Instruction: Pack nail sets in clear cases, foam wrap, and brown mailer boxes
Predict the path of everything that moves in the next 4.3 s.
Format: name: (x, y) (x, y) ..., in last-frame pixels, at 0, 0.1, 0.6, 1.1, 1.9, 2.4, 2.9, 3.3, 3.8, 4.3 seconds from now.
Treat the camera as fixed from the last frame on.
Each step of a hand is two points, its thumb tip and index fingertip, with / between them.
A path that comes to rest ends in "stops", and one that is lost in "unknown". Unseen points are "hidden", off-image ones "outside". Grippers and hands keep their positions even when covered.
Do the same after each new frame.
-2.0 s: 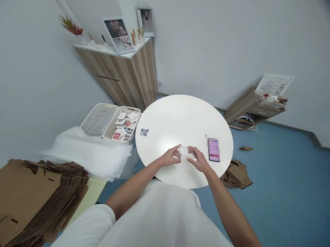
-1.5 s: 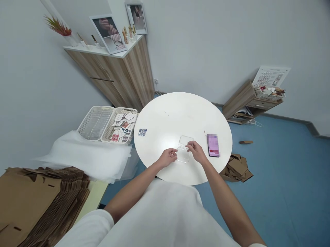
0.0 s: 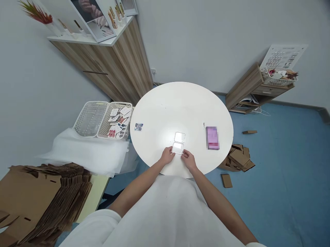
card of dark blue press-on nails: (139, 127) (139, 127) (139, 127) (139, 127) (140, 128) (145, 131) (171, 140) (178, 143) stops
left hand: (174, 154)/(175, 151) (175, 152)/(176, 150) (175, 152)/(173, 145) (136, 134)/(134, 126) (136, 133)/(138, 125) (143, 136)/(144, 126) (168, 145)/(170, 135) (175, 149)/(176, 140) (175, 150)/(177, 140) (174, 148)/(175, 146)
right hand: (182, 156)/(184, 150) (183, 155)/(184, 148) (186, 152)/(186, 148) (148, 141)/(148, 136) (143, 133)/(144, 126) (149, 137)/(151, 127) (175, 147)/(177, 136) (183, 150)/(183, 140) (183, 151)/(182, 141) (183, 147)/(184, 141)

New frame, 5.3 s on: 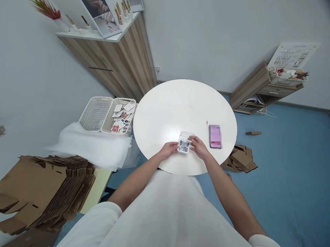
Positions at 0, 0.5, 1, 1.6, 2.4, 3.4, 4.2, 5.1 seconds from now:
clear hinged plastic case: (185, 143) (185, 144) (185, 145) (184, 146) (165, 139) (143, 122) stops
card of dark blue press-on nails: (184, 146) (185, 144) (186, 145) (184, 146) (165, 139) hidden hidden (142, 121)
left hand: (179, 147)/(179, 145) (180, 144)/(180, 142) (180, 148)/(180, 147) (180, 149)/(179, 147) (163, 143)/(160, 138) (141, 126)/(139, 122) (140, 130)/(137, 123) (120, 150)/(120, 146)
right hand: (191, 139)/(189, 138) (193, 143)/(190, 139) (190, 148)/(191, 143) (188, 149)/(191, 142) (169, 143)/(172, 137) (142, 127)/(147, 121) (142, 129)/(149, 121) (131, 143)/(131, 140)

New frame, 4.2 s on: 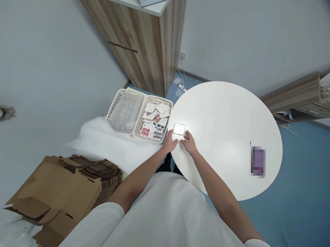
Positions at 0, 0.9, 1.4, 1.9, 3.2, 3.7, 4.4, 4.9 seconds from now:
white foam wrap sheet: (111, 145) (111, 145) (111, 145) (117, 145) (188, 146) (209, 150) (210, 144) (210, 148)
left hand: (177, 140)/(173, 130) (156, 161)/(154, 155) (140, 163)/(134, 155) (140, 164)/(132, 155) (190, 158)/(180, 147) (203, 161)/(203, 147) (202, 170)/(206, 161) (204, 172)/(208, 161)
right hand: (181, 140)/(187, 130) (170, 156)/(168, 151) (139, 161)/(137, 154) unknown

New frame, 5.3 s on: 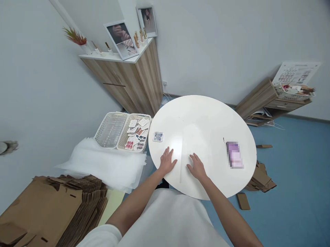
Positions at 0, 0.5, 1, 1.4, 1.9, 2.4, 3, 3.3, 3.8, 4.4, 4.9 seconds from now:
clear hinged plastic case: (158, 137) (158, 137) (171, 142) (197, 158) (198, 164) (197, 168) (197, 168) (197, 168) (197, 168) hidden hidden
card of dark blue press-on nails: (158, 137) (157, 137) (171, 145) (196, 157) (196, 164) (197, 165) (197, 165) hidden hidden hidden hidden
white foam wrap sheet: (195, 150) (195, 150) (195, 150) (195, 150) (195, 150) (193, 153) (194, 152) (194, 155) (193, 153) (193, 154) (193, 159)
left hand: (176, 160)/(173, 150) (156, 145)/(153, 138) (166, 151)/(166, 143) (190, 167)/(190, 158) (191, 174)/(191, 165) (191, 185)/(191, 176) (184, 173)/(185, 174) (183, 167)/(183, 169) (184, 167)/(189, 164) (190, 176)/(193, 169) (193, 176)/(193, 173)
right hand: (189, 165)/(190, 156) (164, 148)/(164, 139) (176, 156)/(175, 146) (204, 173)/(200, 162) (204, 179)/(201, 169) (200, 177)/(198, 178) (210, 178)/(208, 180) (208, 172)/(208, 176) (206, 173)/(201, 170) (200, 177)/(199, 172) (203, 178)/(201, 175)

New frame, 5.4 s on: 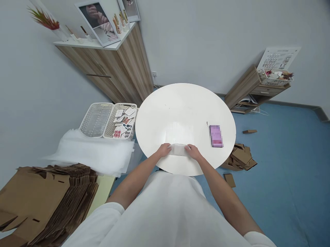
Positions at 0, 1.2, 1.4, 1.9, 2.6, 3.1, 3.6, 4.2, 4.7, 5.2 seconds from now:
white foam wrap sheet: (179, 142) (179, 145) (179, 144) (179, 142) (179, 143) (179, 151) (177, 145) (180, 144) stops
left hand: (171, 149)/(171, 150) (178, 160)/(178, 155) (178, 154)/(177, 154) (169, 149)/(166, 152) (175, 157)/(177, 146) (175, 163)/(177, 155) (169, 148)/(166, 151) (175, 153)/(177, 146) (179, 158)/(182, 150) (182, 164)/(186, 153)
right hand: (186, 147)/(185, 149) (186, 162)/(184, 157) (185, 155)/(184, 155) (190, 148)/(190, 149) (184, 156)/(181, 147) (185, 165)/(184, 158) (187, 146)/(187, 147) (191, 151)/(197, 146) (190, 148)/(190, 147) (187, 153)/(183, 150)

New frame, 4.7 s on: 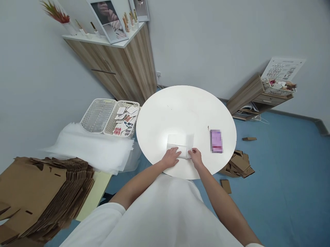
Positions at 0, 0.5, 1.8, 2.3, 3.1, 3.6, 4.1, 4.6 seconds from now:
left hand: (178, 161)/(181, 153) (180, 166)/(185, 156) (177, 157)/(178, 157) (179, 162)/(181, 159) (177, 157)/(178, 148) (178, 163)/(180, 151) (177, 159)/(177, 157) (176, 152)/(174, 149)
right hand: (189, 151)/(189, 150) (186, 156)/(182, 153) (181, 158)/(179, 149) (181, 153)/(179, 149) (182, 157)/(178, 148) (180, 160)/(178, 149) (181, 156)/(180, 157) (187, 157)/(191, 151)

